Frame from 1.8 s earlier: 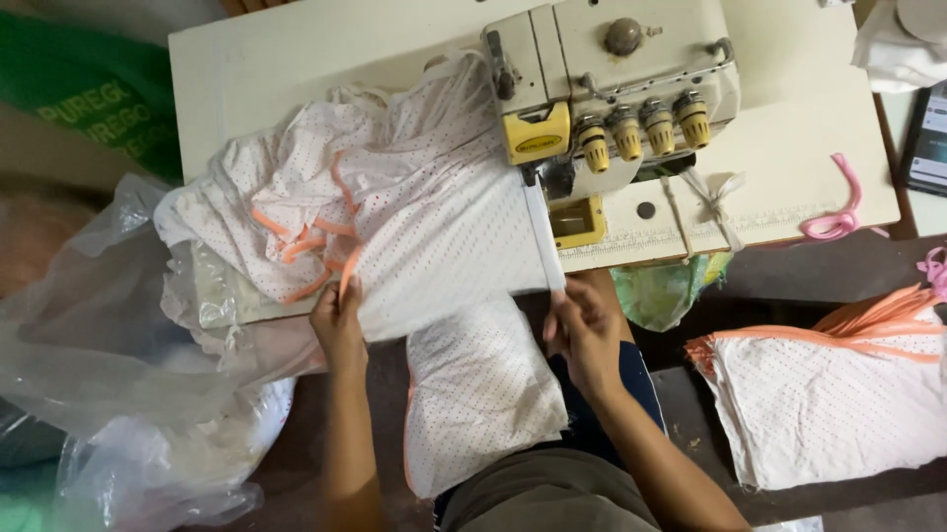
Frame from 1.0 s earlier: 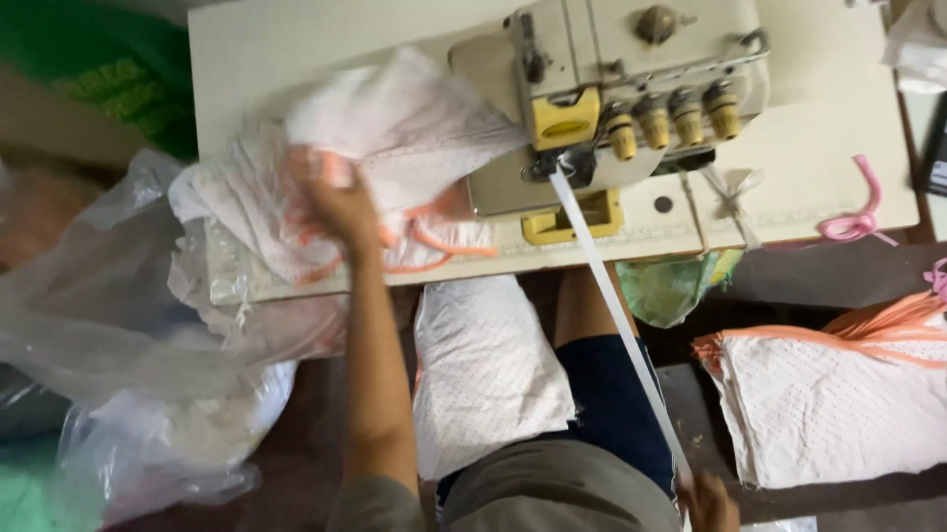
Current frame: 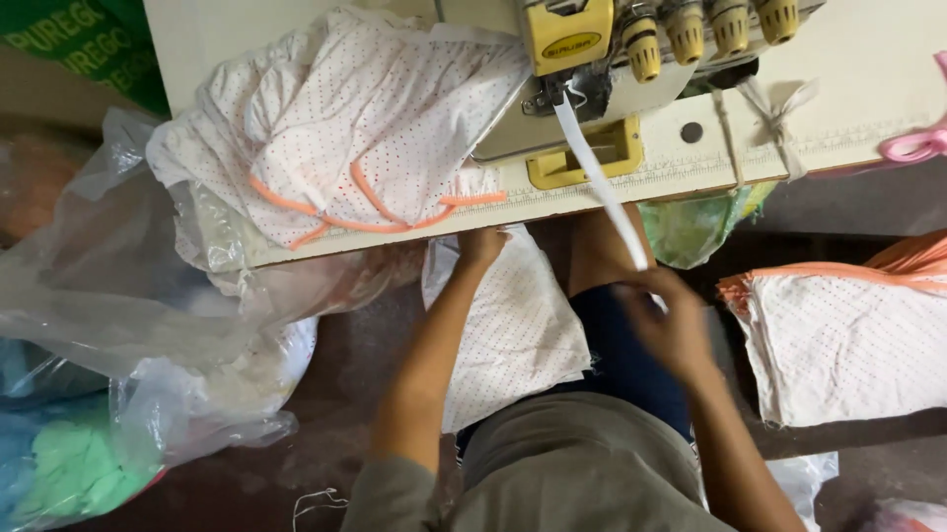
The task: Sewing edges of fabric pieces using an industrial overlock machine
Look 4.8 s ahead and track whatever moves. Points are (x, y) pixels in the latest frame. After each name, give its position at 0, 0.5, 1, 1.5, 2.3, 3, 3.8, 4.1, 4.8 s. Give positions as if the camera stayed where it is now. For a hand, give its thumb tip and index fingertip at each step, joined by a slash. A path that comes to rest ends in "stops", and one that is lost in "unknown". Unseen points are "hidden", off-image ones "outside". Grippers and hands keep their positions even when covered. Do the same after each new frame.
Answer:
white elastic strip: (610, 204) (601, 199) (591, 182) (559, 190) (564, 213) (562, 170) (559, 169) (571, 208) (557, 138)
dotted white fabric piece with orange trim: (518, 328) (463, 315) (497, 284) (486, 280) (489, 223) (453, 178) (452, 160) (483, 215) (404, 118)
left hand: (509, 230)/(509, 231) (370, 231)/(384, 223) (510, 105)/(510, 93) (537, 135)/(544, 111) (416, 281)/(411, 295) (303, 163)/(300, 164) (444, 245)/(427, 244) (388, 271)/(388, 285) (302, 123)/(306, 154)
right hand: (622, 289)/(621, 282) (528, 378)/(529, 361) (586, 222)/(595, 204) (566, 268)/(552, 269) (578, 325)/(581, 345) (569, 217)/(564, 199) (563, 239)/(559, 238) (586, 295)/(572, 289) (562, 165)/(548, 161)

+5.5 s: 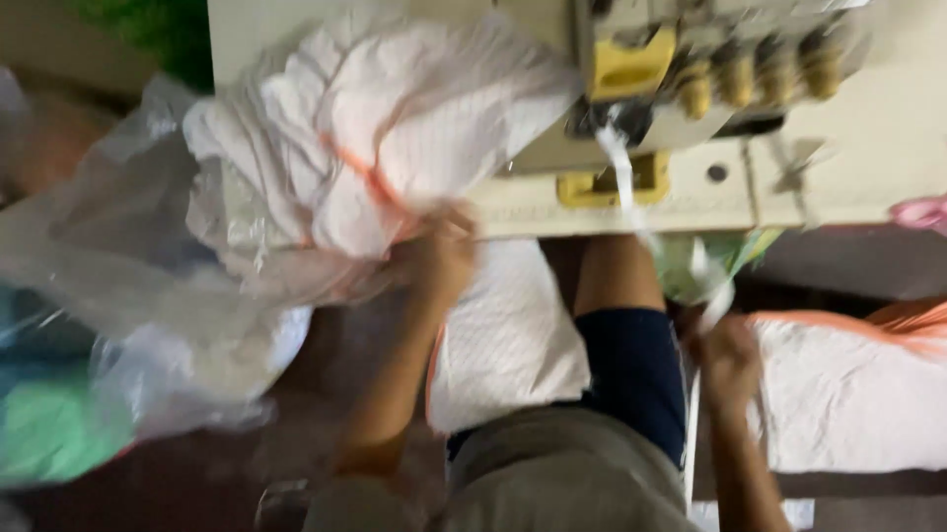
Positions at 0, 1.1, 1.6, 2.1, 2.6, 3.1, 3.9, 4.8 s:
white elastic strip: (644, 229) (640, 210) (643, 160) (606, 236) (589, 223) (612, 224) (611, 243) (610, 208)
dotted white fabric piece with orange trim: (503, 337) (494, 314) (527, 269) (538, 270) (518, 251) (501, 223) (496, 157) (497, 203)
left hand: (469, 233)/(465, 228) (462, 169)/(461, 162) (571, 180)/(591, 156) (582, 171)/(580, 135) (450, 269)/(445, 256) (391, 258)/(391, 268) (382, 216)/(371, 204) (380, 218)/(379, 235)
right hand: (706, 333)/(712, 348) (541, 387)/(567, 393) (654, 160)/(638, 181) (612, 337)/(592, 343) (593, 328)/(592, 337) (608, 327)/(601, 311) (612, 360)/(600, 357) (607, 269)/(595, 257)

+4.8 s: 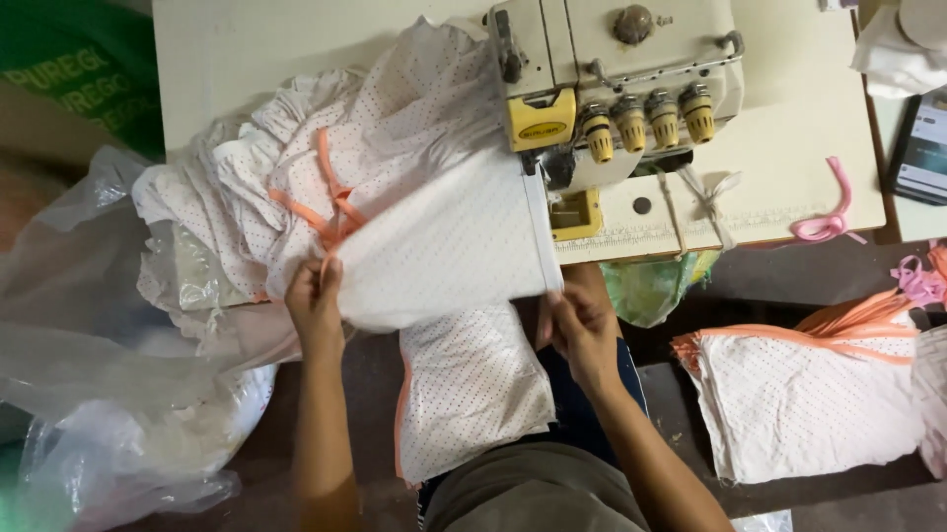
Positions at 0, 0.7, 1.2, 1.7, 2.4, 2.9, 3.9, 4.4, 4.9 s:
white elastic strip: (543, 233) (558, 259) (608, 264) (600, 264) (578, 263) (578, 263) (534, 252) (531, 248) (540, 259)
dotted white fabric piece with orange trim: (444, 236) (433, 127) (367, 132) (401, 134) stops
dotted white fabric piece with orange trim: (473, 384) (473, 384) (473, 384) (480, 367) (481, 369) (415, 325) (475, 318) (472, 284) (450, 265)
bunch of dotted white fabric pieces: (237, 199) (256, 192) (234, 189) (264, 183) stops
left hand: (335, 259)/(336, 276) (400, 160)/(371, 132) (393, 229)/(372, 193) (503, 273)/(511, 281) (506, 261)/(509, 259) (351, 203)/(357, 208) (512, 203)/(512, 176) (422, 303)/(410, 306) (348, 304)/(349, 317)
right hand: (553, 292)/(542, 281) (582, 354)/(576, 363) (688, 416)/(692, 412) unknown

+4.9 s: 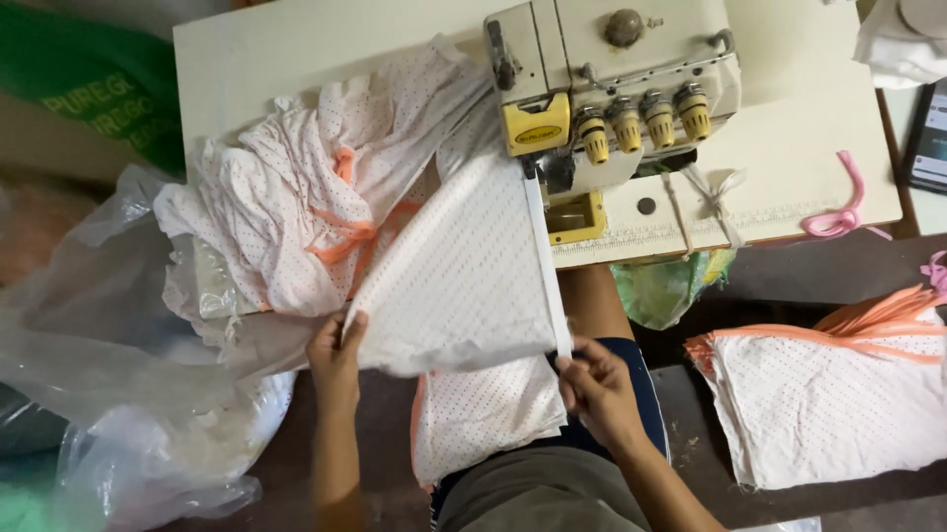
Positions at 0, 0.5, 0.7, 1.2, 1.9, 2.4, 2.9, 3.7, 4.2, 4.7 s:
white elastic strip: (547, 266) (539, 205) (552, 256) (542, 236) (538, 226) (544, 252) (581, 257) (568, 263) (568, 263) (558, 236)
dotted white fabric piece with orange trim: (459, 273) (431, 227) (452, 216) (448, 223) (434, 234) (413, 148) (383, 165) (394, 145) stops
dotted white fabric piece with orange trim: (485, 414) (485, 414) (485, 414) (485, 414) (485, 414) (485, 414) (485, 414) (489, 380) (474, 308) (473, 323)
bunch of dotted white fabric pieces: (274, 207) (274, 207) (274, 207) (274, 207) (274, 207) (241, 215) (252, 210) (264, 215) stops
left hand: (361, 313)/(362, 325) (316, 206)/(313, 208) (302, 226)/(286, 221) (410, 310)/(407, 320) (338, 261)/(337, 283) (384, 183)/(337, 161) (420, 257)/(392, 234) (505, 302)/(509, 310) (482, 184)/(488, 187) (510, 217)/(520, 200)
right hand: (562, 360)/(553, 350) (540, 245)/(540, 228) (562, 328)/(554, 315) (553, 294)/(546, 301) (547, 270)/(545, 257) (559, 325)/(555, 330) (681, 359)/(675, 376) (541, 383)/(557, 361) (533, 353)/(556, 345) (570, 267)/(560, 310)

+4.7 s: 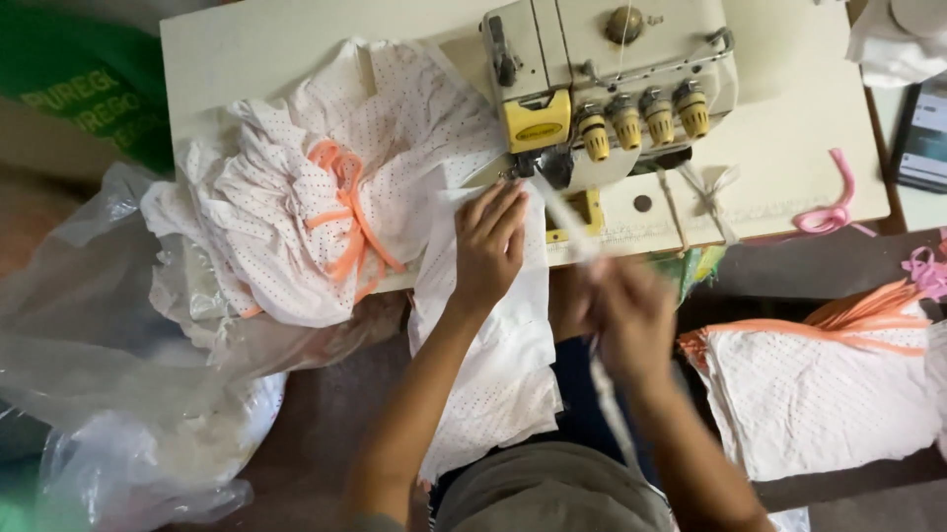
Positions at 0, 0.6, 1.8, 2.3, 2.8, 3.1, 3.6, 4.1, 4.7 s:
white elastic strip: (574, 229) (545, 269) (542, 211) (556, 243) (551, 265) (549, 231) (543, 224) (597, 270) (651, 316)
dotted white fabric piece with orange trim: (491, 318) (487, 296) (436, 217) (454, 222) (468, 273) (455, 238) (414, 170) (407, 158) (412, 129)
dotted white fabric piece with orange trim: hidden hidden (515, 381) (515, 381) (515, 381) (515, 381) (515, 381) (515, 381) (490, 369)
left hand: (521, 211)/(532, 194) (443, 311)/(411, 313) (312, 208)/(309, 210) (449, 301)/(419, 272) (380, 312)/(385, 326) (357, 252)/(358, 267) (342, 165)/(322, 164) (391, 218)/(371, 189) (501, 293)/(507, 299)
right hand: (587, 260)/(575, 304) (560, 363)/(558, 337) (547, 240)/(544, 225) (573, 303)/(572, 299) (566, 353)/(555, 344) (557, 284)/(558, 271) (551, 264)/(552, 262) unknown

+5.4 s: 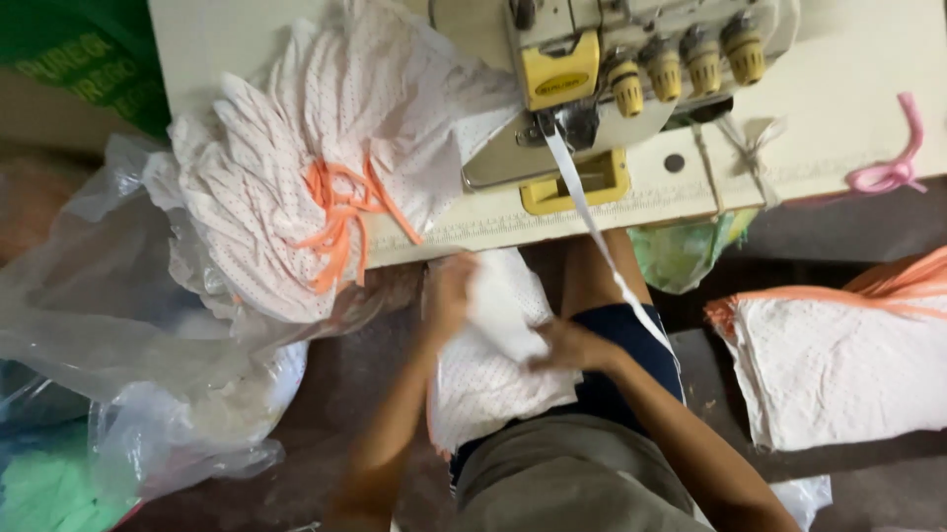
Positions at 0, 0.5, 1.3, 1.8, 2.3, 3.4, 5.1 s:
white elastic strip: (599, 236) (579, 190) (567, 241) (559, 226) (562, 221) (560, 199) hidden
dotted white fabric piece with orange trim: (496, 325) (485, 289) (501, 273) (488, 241) (473, 238) (468, 185) (320, 143)
bunch of dotted white fabric pieces: (259, 185) (259, 185) (259, 185) (259, 185) (259, 185) (259, 185) (237, 197)
left hand: (476, 267)/(476, 266) (505, 147)/(505, 149) (506, 193)/(510, 180) (418, 298)/(415, 308) (352, 266)/(349, 278) (441, 273)/(433, 290) (353, 190)/(279, 174)
right hand: (525, 353)/(529, 319) (574, 285)/(598, 286) (585, 339)/(572, 340) (576, 331)/(569, 340) (576, 318)/(574, 293) (570, 265)/(571, 289) unknown

